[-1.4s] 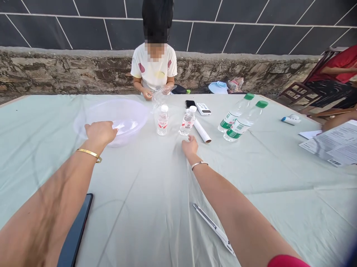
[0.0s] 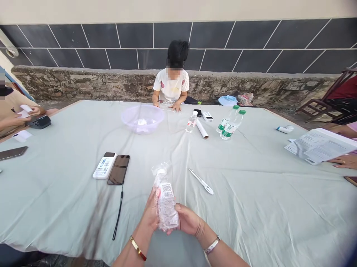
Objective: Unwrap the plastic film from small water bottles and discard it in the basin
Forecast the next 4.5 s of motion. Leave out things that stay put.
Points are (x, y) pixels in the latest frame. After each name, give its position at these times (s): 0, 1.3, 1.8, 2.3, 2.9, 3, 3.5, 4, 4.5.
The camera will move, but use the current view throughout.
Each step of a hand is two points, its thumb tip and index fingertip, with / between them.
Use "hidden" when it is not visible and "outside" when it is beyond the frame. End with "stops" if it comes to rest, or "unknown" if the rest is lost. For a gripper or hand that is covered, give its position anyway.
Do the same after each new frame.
small water bottle with red label: (166, 202) (157, 190) (164, 195) (161, 195) (158, 195) (158, 194) (148, 193) (140, 192) (137, 195)
clear plastic film: (165, 195) (159, 192) (166, 197) (168, 200) (173, 195) (173, 194) (168, 193) stops
white utility knife: (201, 181) (199, 229) (199, 183) (205, 187) stops
left hand: (158, 187)/(167, 188) (161, 182)/(151, 175) (169, 188)/(158, 178) unknown
right hand: (174, 206)/(161, 211) (199, 212)/(192, 212) (196, 193)/(194, 186) (181, 191)/(182, 199) (192, 189)/(194, 197) (194, 188)/(195, 196) (195, 188)/(198, 197) (193, 192)/(195, 197) (196, 192)/(197, 197)

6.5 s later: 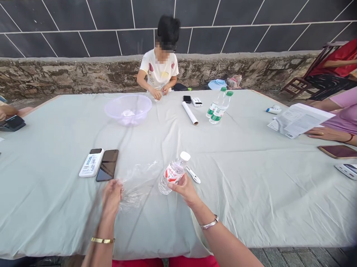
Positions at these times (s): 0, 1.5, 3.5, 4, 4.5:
small water bottle with red label: (173, 174) (177, 166) (180, 126) (175, 110) (170, 96)
clear plastic film: (139, 185) (127, 218) (138, 178) (137, 146) (133, 109)
left hand: (123, 179)/(120, 182) (125, 218)/(135, 191) (136, 167)/(134, 168) (136, 140)/(133, 141) (135, 115)/(132, 110)
right hand: (169, 184)/(172, 170) (174, 185)/(178, 168) (174, 127)/(180, 125) unknown

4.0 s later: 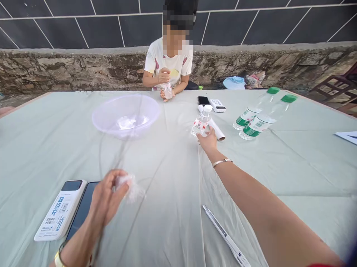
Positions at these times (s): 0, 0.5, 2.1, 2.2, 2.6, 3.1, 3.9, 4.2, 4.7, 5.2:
small water bottle with red label: (190, 119) (183, 98) stops
small water bottle with red label: (166, 90) (166, 90) (165, 125) (157, 151) hidden hidden hidden hidden hidden hidden
clear plastic film: (131, 188) (128, 119) hidden hidden hidden hidden hidden hidden hidden hidden
clear plastic film: (166, 90) (166, 90) (165, 123) (157, 149) hidden hidden hidden hidden hidden hidden
white utility knife: (226, 237) (226, 237) (226, 237) (226, 237) (226, 237) (215, 230) outside (221, 226) (229, 240) (229, 240)
left hand: (129, 178)/(125, 175) (131, 128)/(128, 119) unknown

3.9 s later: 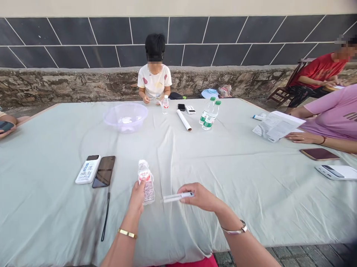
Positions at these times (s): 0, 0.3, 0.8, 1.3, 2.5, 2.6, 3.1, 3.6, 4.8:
small water bottle with red label: (146, 182) (152, 185) (154, 188) (149, 183) (140, 175) (140, 175) (134, 183) (132, 185) (147, 187)
clear plastic film: (146, 181) (153, 184) (157, 187) (152, 180) (144, 174) (141, 174) (143, 178) (147, 179) (159, 175)
white utility knife: (178, 197) (184, 171) (188, 175) stops
left hand: (146, 176)/(147, 179) (150, 180)/(151, 183) (150, 185)/(153, 185) (148, 182)/(145, 178) (142, 177)/(141, 174) (138, 177)/(140, 174) (128, 178)/(137, 176) (127, 180)/(135, 178) (138, 182)/(146, 183)
right hand: (182, 199)/(178, 199) (188, 173)/(186, 172) (161, 181)/(163, 190) (162, 175)/(162, 183) (156, 179)/(159, 184) (156, 178)/(160, 184) (162, 180)/(166, 183) (168, 182)/(171, 187) (144, 193)/(150, 190)

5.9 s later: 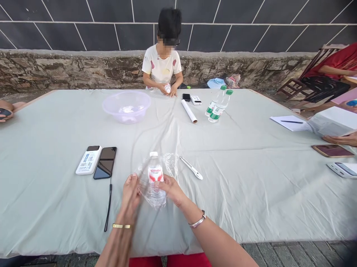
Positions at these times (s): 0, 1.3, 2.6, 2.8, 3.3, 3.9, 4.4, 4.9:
small water bottle with red label: hidden (166, 169) (176, 114) (177, 110) stops
clear plastic film: (158, 177) (141, 178) (157, 175) (156, 170) (138, 180) (142, 176) (154, 179) (147, 170)
left hand: (137, 172)/(136, 180) (120, 179)/(117, 182) (132, 167)/(131, 172) (132, 164)/(131, 167) (119, 161)/(116, 159) (128, 167)/(126, 172) (148, 170)/(151, 177) (147, 167)/(148, 165)

